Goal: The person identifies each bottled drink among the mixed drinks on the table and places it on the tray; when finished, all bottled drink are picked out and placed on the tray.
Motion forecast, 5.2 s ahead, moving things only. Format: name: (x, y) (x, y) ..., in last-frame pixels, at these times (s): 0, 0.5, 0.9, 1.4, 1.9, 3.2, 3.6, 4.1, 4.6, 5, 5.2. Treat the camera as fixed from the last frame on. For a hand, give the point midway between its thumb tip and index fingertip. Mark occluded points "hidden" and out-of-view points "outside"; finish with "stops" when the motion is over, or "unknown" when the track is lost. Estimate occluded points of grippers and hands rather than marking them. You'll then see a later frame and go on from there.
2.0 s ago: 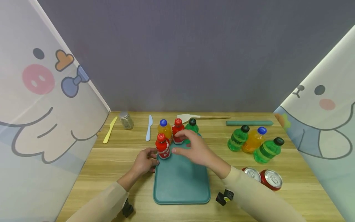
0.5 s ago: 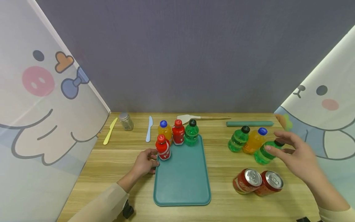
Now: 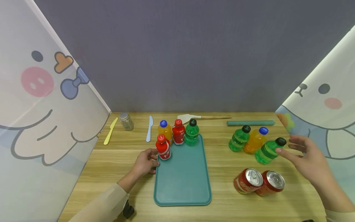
green soda bottle with black cap: (270, 150) (270, 150) (269, 150) (270, 151) (271, 151) (261, 137) (234, 137) (207, 139) (190, 141) (183, 145) (182, 145)
right hand: (289, 144) (284, 149) (279, 151) (279, 151) (282, 150) (272, 137) (242, 135) (212, 135) (190, 138) (182, 142) (181, 142)

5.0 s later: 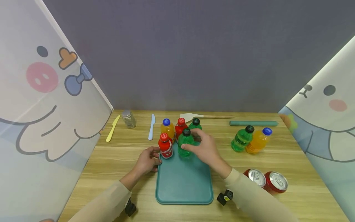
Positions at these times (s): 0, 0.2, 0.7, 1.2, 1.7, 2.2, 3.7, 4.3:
right hand: (185, 141) (184, 141) (180, 143) (180, 145) (187, 147) (219, 140) (268, 135) (265, 138)

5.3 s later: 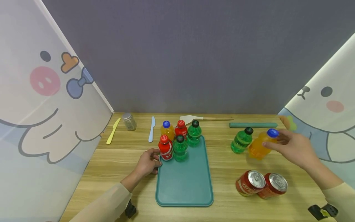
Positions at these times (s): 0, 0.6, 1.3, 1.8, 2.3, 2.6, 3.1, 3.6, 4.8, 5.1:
orange soda bottle with blue cap: (262, 144) (237, 141) (206, 144) (197, 145) stops
right hand: (271, 141) (243, 136) (206, 141) (197, 143) (197, 143) (199, 144) (208, 140) (237, 127) (249, 134) (248, 135)

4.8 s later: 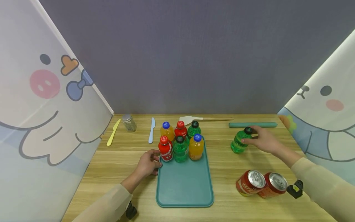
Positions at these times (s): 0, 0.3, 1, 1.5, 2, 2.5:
green soda bottle with black cap: (241, 141) (242, 140) (242, 140) (236, 139) (218, 149) hidden
right hand: (249, 134) (248, 135) (248, 134) (242, 134) (222, 147) unknown

